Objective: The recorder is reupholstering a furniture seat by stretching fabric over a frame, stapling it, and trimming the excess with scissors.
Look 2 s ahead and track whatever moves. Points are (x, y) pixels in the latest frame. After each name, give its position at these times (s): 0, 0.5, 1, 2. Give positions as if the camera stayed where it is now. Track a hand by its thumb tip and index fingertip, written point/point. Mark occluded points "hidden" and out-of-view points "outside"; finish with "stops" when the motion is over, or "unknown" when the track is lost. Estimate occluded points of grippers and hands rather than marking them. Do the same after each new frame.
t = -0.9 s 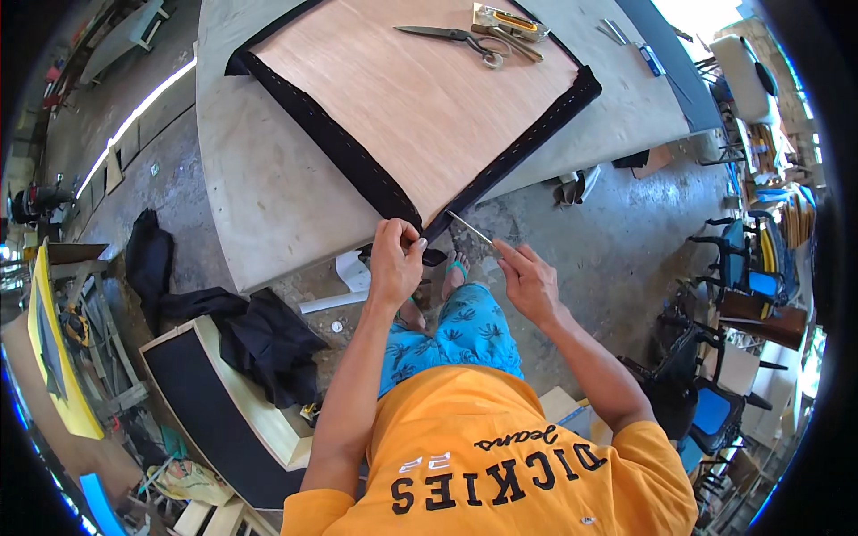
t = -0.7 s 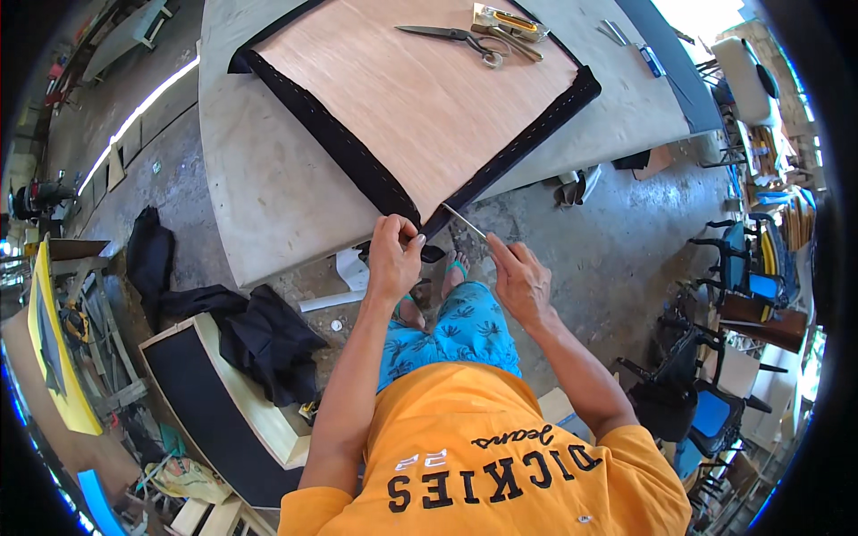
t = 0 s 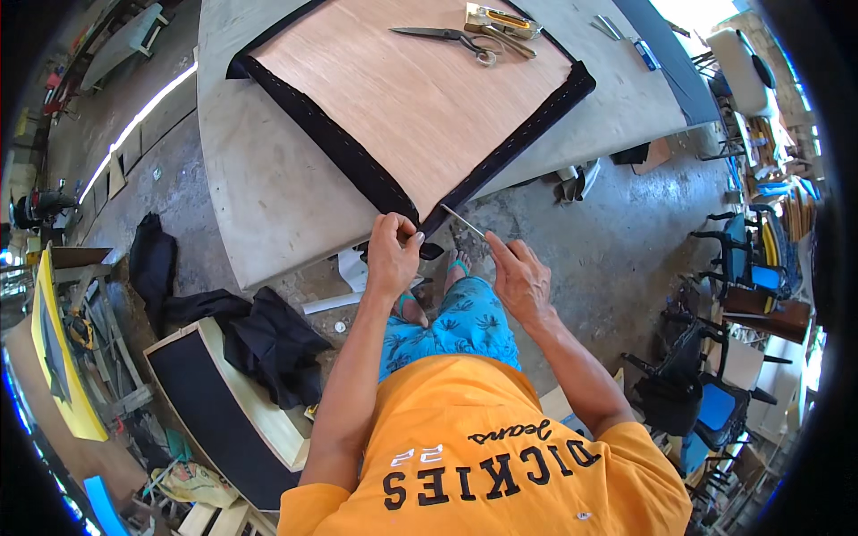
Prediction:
screwdriver with dark handle: (480, 233) (479, 242) (471, 246) (612, 117)
left hand: (415, 239)/(409, 235) (415, 239)/(411, 234) (413, 239)/(408, 234) (406, 256)/(400, 243)
right hand: (501, 257)/(491, 236) (486, 261)/(480, 256) (476, 242)/(468, 264) (605, 129)/(606, 123)

